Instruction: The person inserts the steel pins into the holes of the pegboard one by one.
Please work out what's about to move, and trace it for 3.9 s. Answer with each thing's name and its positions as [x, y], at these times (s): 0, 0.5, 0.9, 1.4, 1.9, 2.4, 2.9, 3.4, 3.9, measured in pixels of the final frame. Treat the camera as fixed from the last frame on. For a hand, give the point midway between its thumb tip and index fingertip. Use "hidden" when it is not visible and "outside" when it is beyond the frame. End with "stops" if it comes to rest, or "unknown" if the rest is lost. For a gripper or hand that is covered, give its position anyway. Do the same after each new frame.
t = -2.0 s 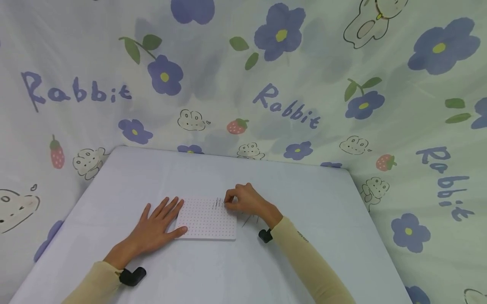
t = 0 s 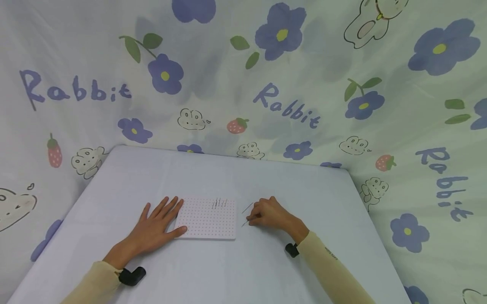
thin steel pin: [246, 222] [246, 224] [246, 224] [247, 220] [243, 212] [242, 208] [240, 208] [233, 206] [229, 206]
right hand: [241, 225] [242, 227] [242, 227] [242, 223] [239, 216] [238, 213] [234, 209] [226, 207] [221, 206]

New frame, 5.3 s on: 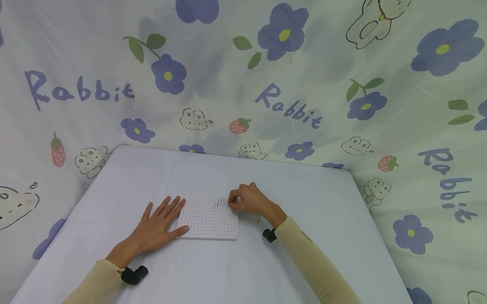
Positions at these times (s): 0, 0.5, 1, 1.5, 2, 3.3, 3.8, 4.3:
right hand: [222, 207] [222, 207] [225, 204] [235, 202] [239, 208] [242, 211] stops

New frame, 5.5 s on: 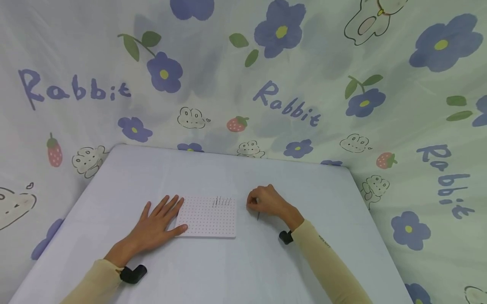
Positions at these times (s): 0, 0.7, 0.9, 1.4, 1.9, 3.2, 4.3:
thin steel pin: [247, 206] [242, 201] [239, 202] [233, 203] stops
right hand: [240, 208] [236, 202] [232, 202] [225, 204] [223, 206] [233, 199] [250, 206]

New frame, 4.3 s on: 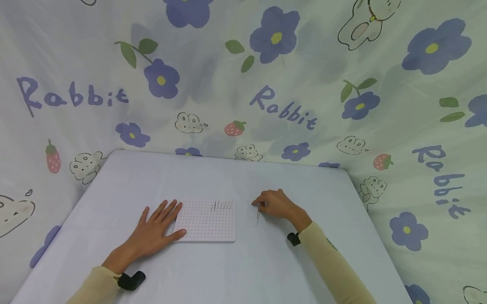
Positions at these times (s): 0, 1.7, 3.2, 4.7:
thin steel pin: [257, 213] [252, 211] [248, 195] [234, 205]
right hand: [248, 209] [250, 213] [244, 200] [227, 207]

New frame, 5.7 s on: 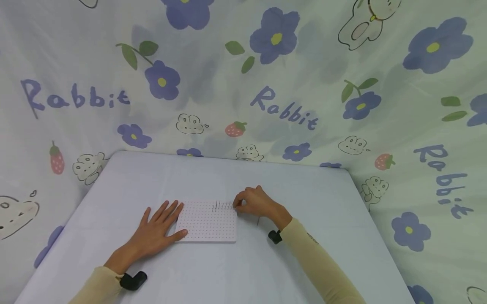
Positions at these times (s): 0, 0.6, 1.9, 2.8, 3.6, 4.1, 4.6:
thin steel pin: [258, 221] [258, 221] [258, 220] [257, 221] [257, 221] [257, 215] [246, 202]
right hand: [227, 211] [238, 211] [248, 219] [251, 223] [252, 222] [252, 216] [240, 201]

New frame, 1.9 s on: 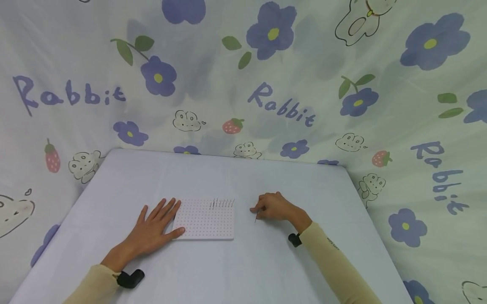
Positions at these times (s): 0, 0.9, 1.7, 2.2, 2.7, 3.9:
thin steel pin: [256, 218] [254, 219] [254, 219] [254, 213] [243, 200] [232, 200]
right hand: [246, 217] [248, 220] [250, 220] [250, 214] [237, 199] [225, 199]

